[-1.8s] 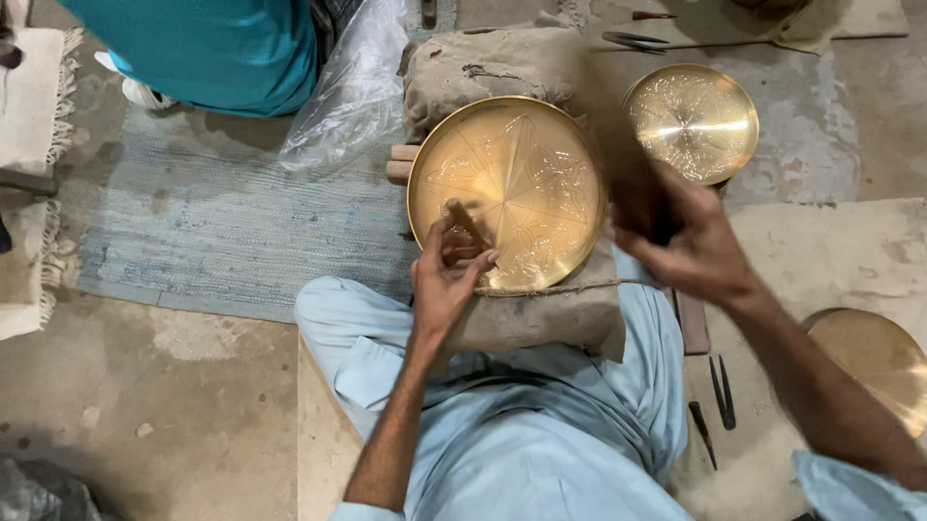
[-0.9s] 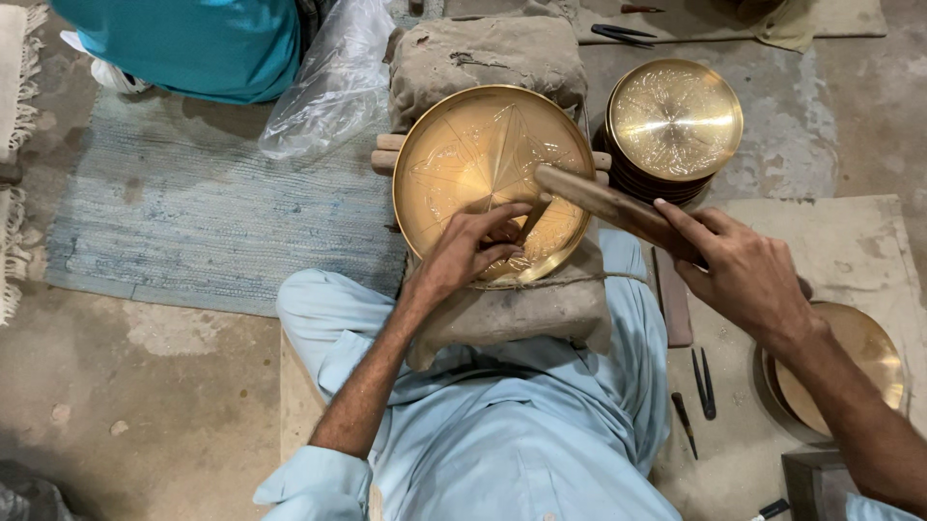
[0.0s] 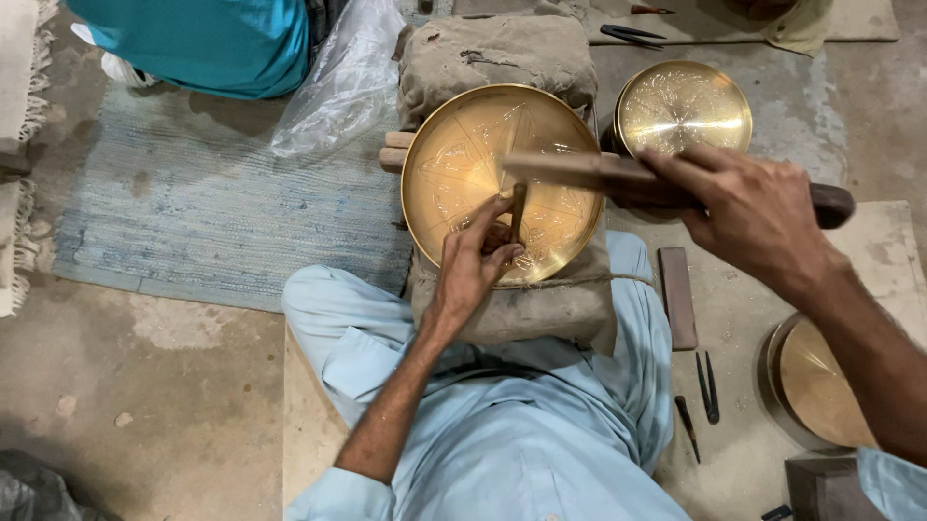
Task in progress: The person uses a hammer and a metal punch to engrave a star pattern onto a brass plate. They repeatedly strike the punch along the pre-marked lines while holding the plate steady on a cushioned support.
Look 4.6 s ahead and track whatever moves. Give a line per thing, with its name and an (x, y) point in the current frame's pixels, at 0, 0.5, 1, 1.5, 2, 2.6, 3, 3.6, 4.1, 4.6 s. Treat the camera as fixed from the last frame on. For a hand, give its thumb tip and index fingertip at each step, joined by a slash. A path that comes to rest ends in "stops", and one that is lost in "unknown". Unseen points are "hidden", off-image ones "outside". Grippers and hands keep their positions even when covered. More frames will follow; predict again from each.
long wooden mallet stick: (669, 184) (650, 160) (668, 177) (681, 193) (664, 171) (696, 236) (689, 244) (674, 264) (671, 273) (669, 262)
metal punch: (517, 213) (491, 218) (507, 216) (509, 218) (511, 216) (546, 223) (563, 244) (550, 230) stops
left hand: (518, 246)/(511, 199) (511, 244)/(487, 206) (518, 251)/(498, 204) (524, 251)/(502, 203) (521, 249)/(501, 199) (529, 257)/(544, 208) (528, 266)/(559, 226) (530, 259)/(551, 214) stops
right hand: (687, 207)/(652, 155) (624, 191)/(595, 133) (669, 190)/(627, 142) (696, 207)/(645, 161) (664, 194)/(640, 139) (686, 261)/(682, 191) (689, 291)/(694, 228) (688, 295)/(674, 233) (678, 301)/(677, 241) (686, 293)/(682, 234)

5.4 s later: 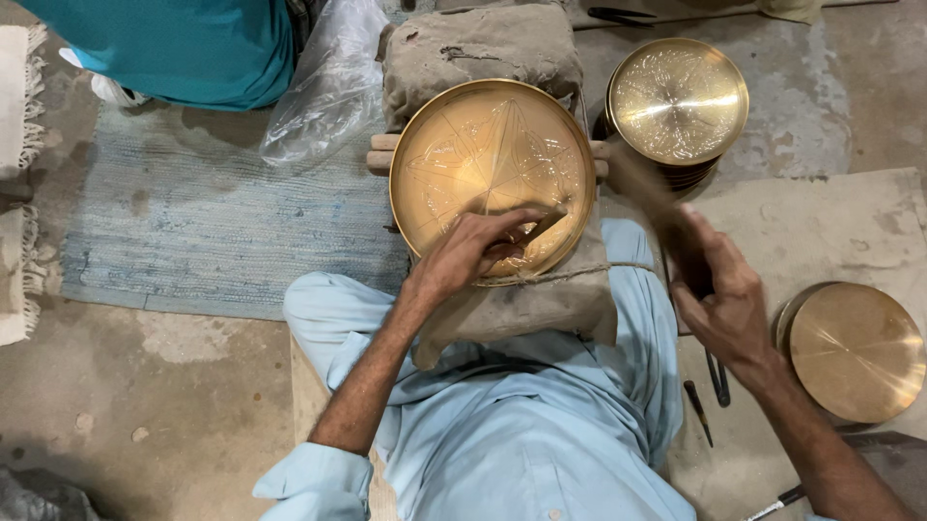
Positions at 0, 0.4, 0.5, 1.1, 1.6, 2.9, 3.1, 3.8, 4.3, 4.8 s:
long wooden mallet stick: (678, 239) (667, 249) (678, 238) (658, 241) (672, 211) (589, 120) (602, 127) (592, 119) (648, 181) (661, 245)
metal punch: (540, 227) (541, 228) (543, 228) (532, 220) (526, 220) (463, 208) (463, 208) (474, 207) (515, 206) (545, 221)
left hand: (518, 255)/(544, 210) (518, 255)/(541, 212) (517, 256)/(541, 213) (512, 252)/(530, 205) (507, 254)/(522, 206) (492, 230)/(458, 201) (490, 227)/(453, 197) (495, 226)/(463, 193) (509, 238)/(507, 191) (513, 250)/(548, 206)
right hand: (674, 275)/(682, 209) (676, 280)/(676, 220) (679, 280)/(683, 217) (670, 273)/(662, 217) (673, 257)/(664, 190) (596, 120)/(536, 96) (611, 124)/(550, 108) (586, 107)/(519, 103) (654, 200)/(612, 145) (667, 271)/(667, 212)

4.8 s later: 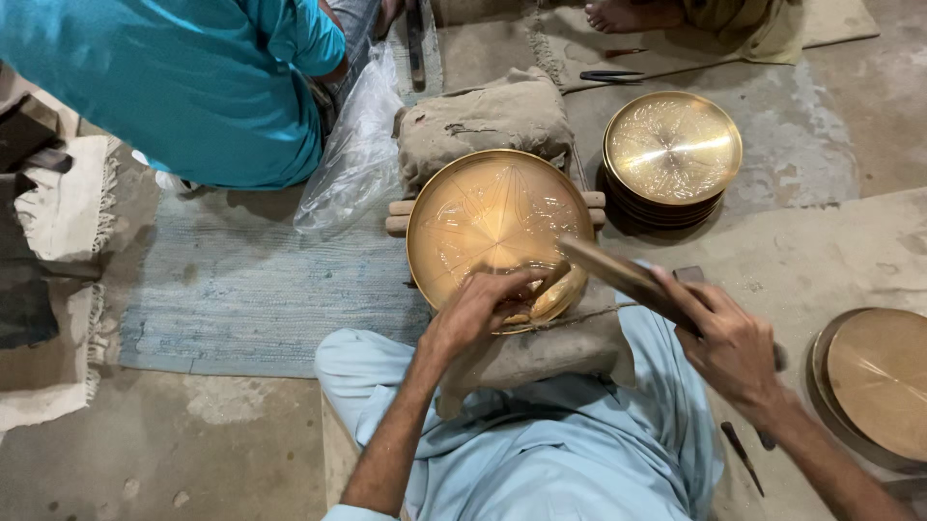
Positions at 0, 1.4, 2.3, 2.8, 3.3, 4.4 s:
long wooden mallet stick: (663, 297) (639, 254) (662, 360) (662, 338) (642, 314) (610, 241)
metal punch: (546, 284) (521, 267) (540, 305) (536, 294) (522, 281) (491, 264)
left hand: (519, 313)/(547, 270) (510, 301)/(519, 257) (504, 302)/(542, 286) (502, 307)/(536, 278) (505, 308)/(524, 264) (498, 301)/(488, 255)
right hand: (675, 321)/(663, 266) (652, 299)/(633, 230) (653, 384)/(672, 327) (647, 373)/(661, 308) (648, 351)/(643, 283) (631, 270)/(593, 202)

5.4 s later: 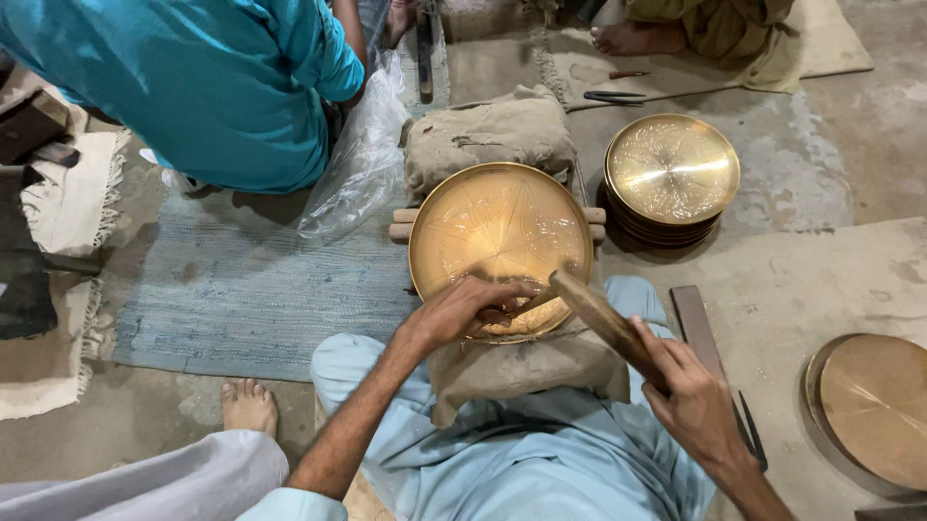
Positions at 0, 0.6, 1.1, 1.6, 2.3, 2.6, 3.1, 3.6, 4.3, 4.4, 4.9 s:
long wooden mallet stick: (633, 347) (653, 358) (646, 372) (681, 365) (621, 255) (615, 218) (603, 216) (573, 206) (659, 272) (666, 309) (664, 316)
metal punch: (533, 302) (535, 303) (534, 307) (488, 268) (475, 276) (476, 278) (475, 280) (474, 279) (531, 288) (532, 286) (532, 295)
left hand: (505, 312)/(536, 288) (501, 308)/(533, 290) (498, 313)/(532, 293) (494, 298)/(485, 253) (494, 301)/(466, 265) (496, 300)/(466, 266) (493, 301)/(461, 267) (494, 303)/(467, 267) (517, 316)/(532, 270) stops
right hand: (643, 383)/(652, 313) (634, 394)/(657, 327) (632, 403)/(658, 336) (644, 392)/(665, 348) (627, 285)/(606, 225) (601, 236)/(559, 195) (599, 224)/(543, 203) (595, 223)/(539, 186) (662, 324)/(652, 257) (671, 337)/(653, 277) (667, 339)/(665, 283)

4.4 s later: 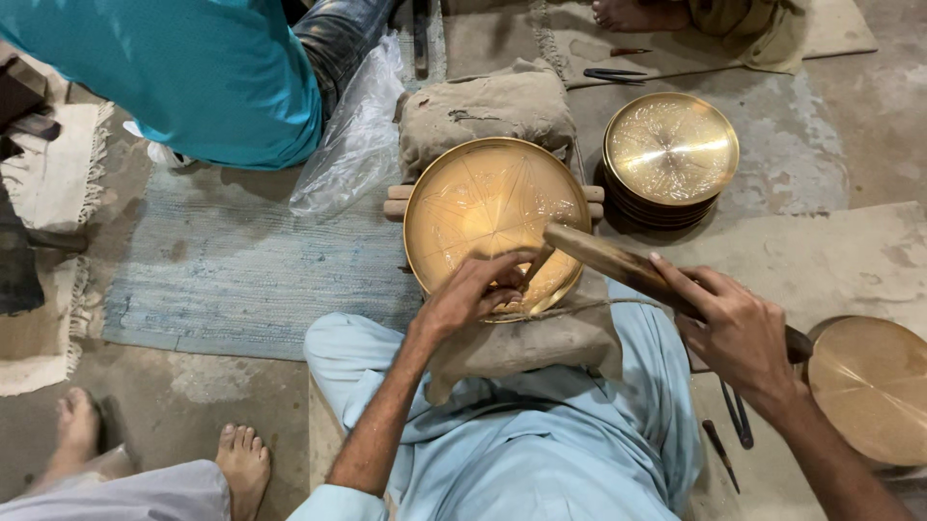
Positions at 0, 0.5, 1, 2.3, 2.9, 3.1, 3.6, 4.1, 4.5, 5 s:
long wooden mallet stick: (669, 289) (666, 297) (655, 254) (595, 178) (559, 168) (569, 172) (543, 236) (617, 250) (621, 181) (604, 198)
metal punch: (535, 266) (535, 275) (515, 259) (466, 268) (466, 271) (467, 270) (360, 297) (371, 266) (406, 283) (392, 285)
left hand: (520, 297)/(537, 252) (515, 296)/(539, 256) (510, 288)/(511, 241) (492, 282)/(459, 259) (496, 283)/(458, 263) (498, 283)/(460, 262) (398, 294)/(368, 288) (392, 254)/(392, 249) (427, 274)/(414, 287) (409, 278)/(408, 295)
right hand: (673, 317)/(657, 258) (669, 320)/(669, 263) (658, 286)/(632, 224) (590, 184)/(535, 166) (556, 168)/(502, 163) (561, 170)/(499, 171) (594, 275)/(556, 220) (591, 275)/(600, 252) (600, 217)/(611, 189) (589, 235)/(600, 209)

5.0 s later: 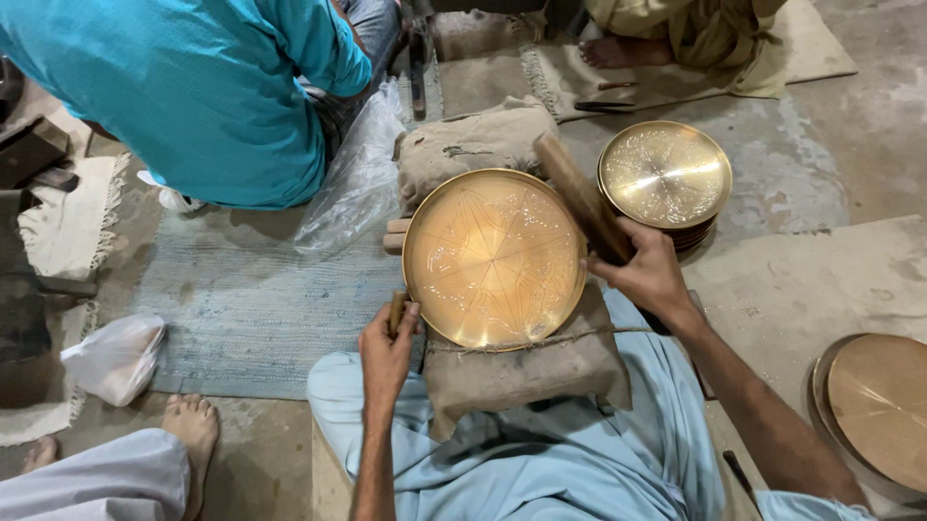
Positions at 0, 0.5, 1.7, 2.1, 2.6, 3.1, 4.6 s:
long wooden mallet stick: (601, 224) (631, 197) (565, 236) (553, 224) (543, 203) (517, 196) (537, 198)
metal punch: (397, 313) (374, 309) (452, 270) (449, 273) (448, 273) (448, 275) (457, 277)
left hand: (414, 305)/(412, 321) (384, 312)/(385, 302) (472, 292)/(447, 259) (468, 291)/(443, 265) (469, 291)/(443, 265) (469, 292)/(443, 269) (477, 301)/(452, 271)
right hand: (587, 261)/(598, 235) (588, 243)/(604, 219) (610, 275)/(584, 216) (574, 252)/(544, 201) (561, 215)/(513, 184) (541, 202)/(497, 185) (553, 210)/(507, 203)

